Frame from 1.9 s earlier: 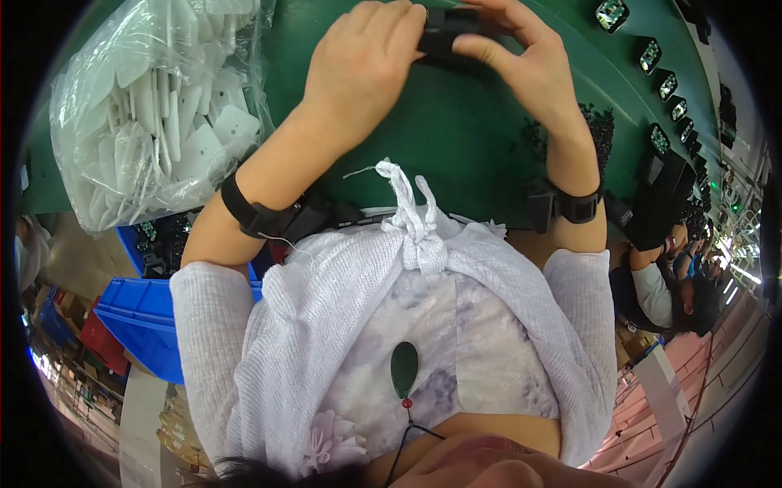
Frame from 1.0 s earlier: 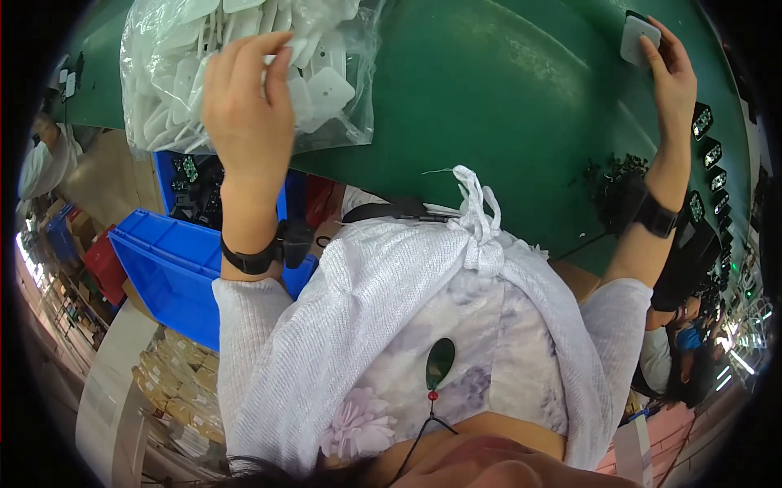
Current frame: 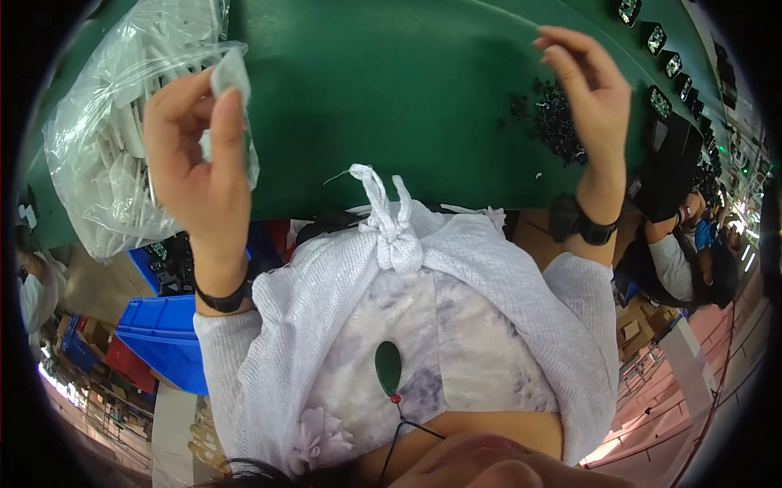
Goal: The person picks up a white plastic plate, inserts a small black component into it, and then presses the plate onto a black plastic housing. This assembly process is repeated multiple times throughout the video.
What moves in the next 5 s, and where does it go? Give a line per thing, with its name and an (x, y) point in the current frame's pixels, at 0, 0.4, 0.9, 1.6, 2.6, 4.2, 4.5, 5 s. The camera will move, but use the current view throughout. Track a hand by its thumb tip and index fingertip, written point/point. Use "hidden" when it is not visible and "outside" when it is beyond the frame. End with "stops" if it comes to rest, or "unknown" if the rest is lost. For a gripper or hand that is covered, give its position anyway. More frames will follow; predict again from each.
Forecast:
white plastic plate: (230, 78) (334, 75) (417, 89) (422, 84) (418, 56) (422, 31) (422, 37) (438, 52)
left hand: (223, 95)/(211, 74) (261, 74)/(253, 59) (416, 99)/(409, 83) (395, 65)/(403, 66) (408, 49)/(424, 33) (400, 53)/(403, 42) (403, 50)/(403, 43) (414, 57)/(417, 49)
right hand: (553, 55)/(546, 32) (395, 154)/(378, 88) (484, 127)/(506, 90) (560, 92)/(576, 76) (449, 56)/(440, 29) (419, 48)/(428, 46) (416, 55)/(430, 47) (442, 69)/(451, 44)

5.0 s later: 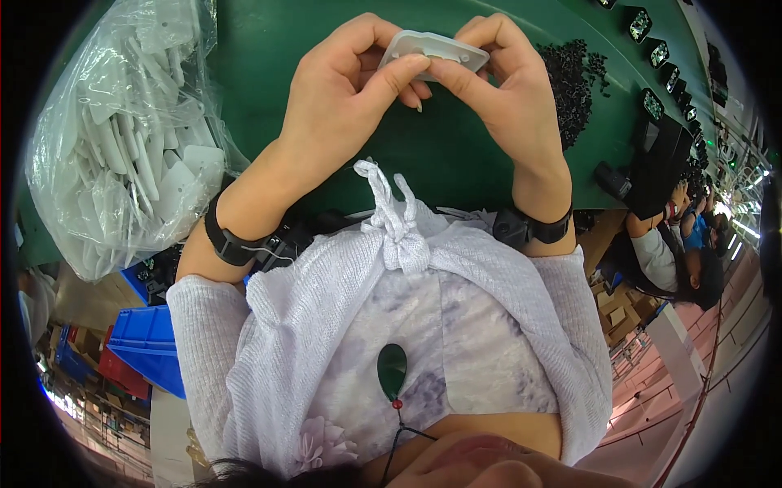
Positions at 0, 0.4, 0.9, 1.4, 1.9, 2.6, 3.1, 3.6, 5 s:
white plastic plate: (435, 52) (366, 26) (381, 25) (417, 38) (430, 26) (446, 14) outside outside hidden
small black component: hidden (359, 18) (375, 15) (426, 39) hidden hidden hidden hidden hidden
black plastic housing: hidden hidden outside (514, 13) (418, 36) outside outside hidden hidden
left hand: (411, 59)/(413, 50) (337, 19)/(340, 2) (396, 55)/outside (394, 37)/outside (358, 52)/(404, 7) (412, 31)/(404, 21) (335, 90)/(311, 71) (188, 148)/(206, 91) (406, 72)/(408, 53)
right hand: (438, 70)/(447, 44) outside outside (524, 37)/outside (421, 46)/(439, 13) (461, 25)/outside outside outside (509, 88)/(509, 82)

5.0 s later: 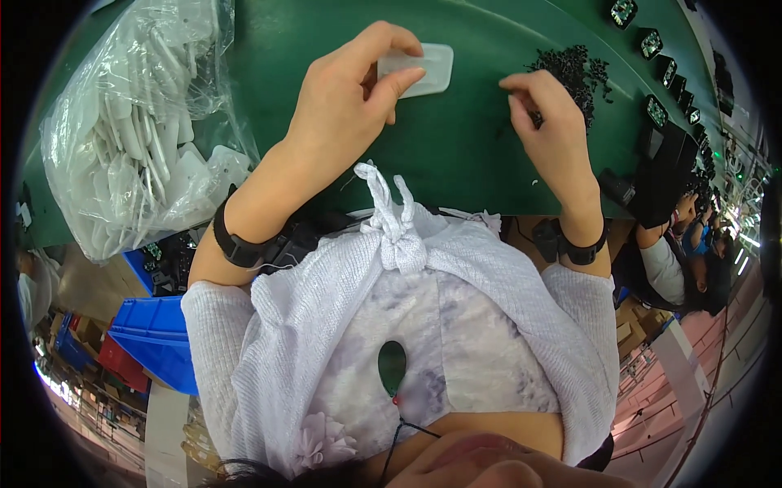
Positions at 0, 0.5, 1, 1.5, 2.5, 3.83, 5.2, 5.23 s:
white plastic plate: (418, 68) (421, 77) (423, 62) (428, 48) (345, 39) (389, 60) (427, 49) (428, 50)
small black component: hidden (420, 62) (431, 56) (420, 59) (336, 29) (401, 57) hidden hidden
black plastic housing: hidden hidden hidden hidden hidden (451, 38) (410, 13) (412, 12)
left hand: (414, 76)/(416, 58) (422, 72)/(418, 56) (415, 69)/(414, 62) (419, 67)/(419, 61) (316, 32)/(317, 18) (352, 73)/(373, 23) (392, 70)/(392, 59) (397, 70)/(397, 60)
right hand: (516, 95)/(515, 90) (440, 59)/(445, 38) (444, 68)/(456, 63) (431, 67)/(440, 67) (471, 33)/(479, 18) (474, 63)/(476, 10) (426, 50)/(427, 4) (429, 49)/(431, 3)

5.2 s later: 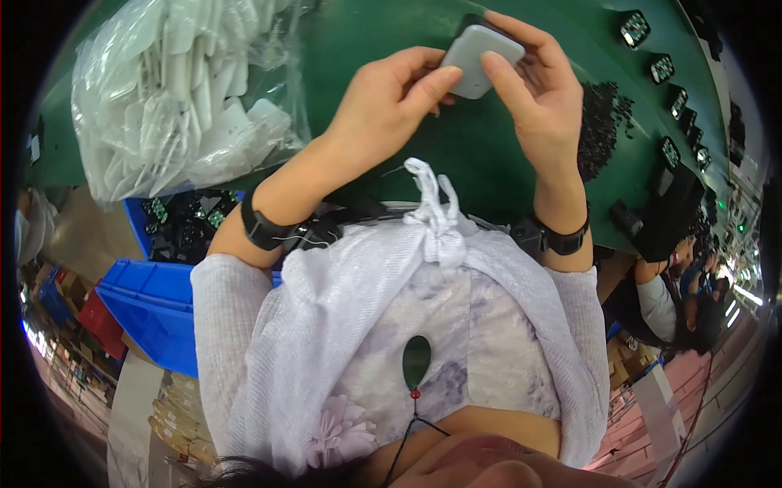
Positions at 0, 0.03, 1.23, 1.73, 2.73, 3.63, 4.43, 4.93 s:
white plastic plate: hidden hidden (206, 68) (414, 68) (475, 56) (473, 62) (403, 52) (425, 42)
small black component: (471, 46) (471, 46) (471, 46) (470, 52) (467, 63) (468, 71) (393, 45) (416, 37)
left hand: (449, 72)/(446, 63) (453, 73)/(451, 64) (198, 102)/(189, 93) (407, 77)/(403, 70) (452, 66)/(452, 60) (455, 70)/(444, 65) (384, 14)/(397, 7) (422, 74)/(422, 17)
right hand: (483, 60)/(488, 19) (486, 60)/(492, 19) (568, 7)/outside (491, 60)/(492, 51) (482, 70)/(490, 62) (465, 78)/(497, 55) outside (560, 55)/(573, 25)

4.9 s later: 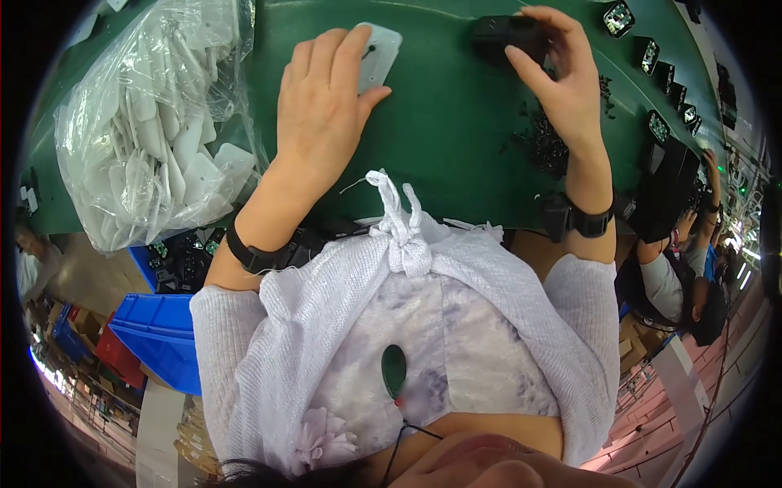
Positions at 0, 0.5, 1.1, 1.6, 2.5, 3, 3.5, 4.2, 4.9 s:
white plastic plate: (375, 56) (366, 65) (385, 61) (401, 59) hidden hidden hidden hidden hidden
black plastic housing: (508, 39) (412, 58) (400, 62) (380, 29) hidden hidden hidden hidden hidden
white plastic plate: hidden hidden hidden hidden hidden hidden hidden (401, 79) (414, 64)
left hand: (380, 88)/(367, 32) (339, 70)/(366, 31) (346, 98)/(381, 54) (381, 89)/(372, 75) (207, 118)/(176, 120) (188, 129)/(169, 139) (176, 144)/(168, 135) (385, 91)/(388, 73) (397, 83)/(400, 66)
right hand: (518, 44)/(528, 9) (444, 76)/(419, 41) (424, 75)/(388, 48) (408, 68)/(410, 12) outside (529, 99)/(541, 87) (529, 101)/(531, 97) (424, 89)/(426, 74) (419, 76)/(430, 68)

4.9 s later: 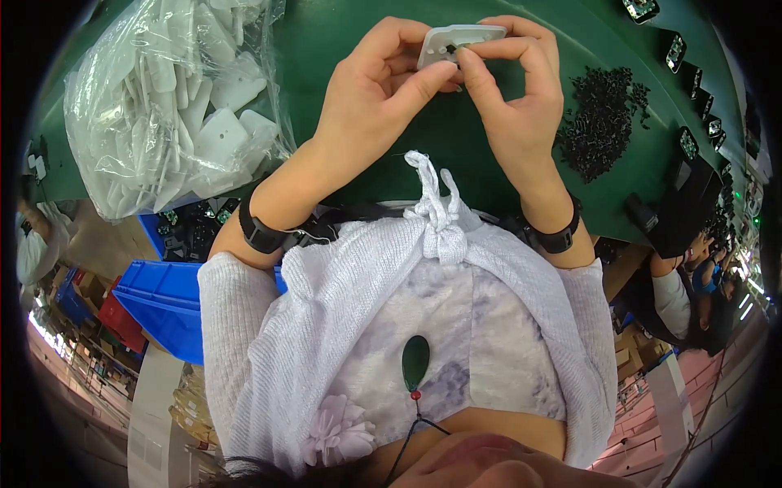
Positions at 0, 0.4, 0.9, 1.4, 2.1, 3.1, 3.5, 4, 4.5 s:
white plastic plate: (459, 44) (454, 50) (455, 66) (451, 50) (449, 41) (461, 52) (464, 68) (415, 45) (449, 38)
small black component: (451, 49) (453, 54) (449, 55) (445, 56) (446, 47) (455, 58) (452, 73) (415, 36) (444, 32)
left hand: (439, 61)/(443, 45) (433, 58)/(430, 47) (444, 73)/(434, 62) (427, 55)/(422, 50) (424, 54)/(416, 48) (433, 63)/(427, 51) (449, 80)/(447, 65) (418, 7)/outside (432, 43)/(449, 9)
right hand: (463, 58)/(475, 50) (474, 69)/(495, 45) (449, 82)/(464, 59) (451, 72)/(459, 52) (458, 60)/(472, 42) (475, 61)/(501, 34) (465, 85)/(476, 72) outside (589, 9)/outside

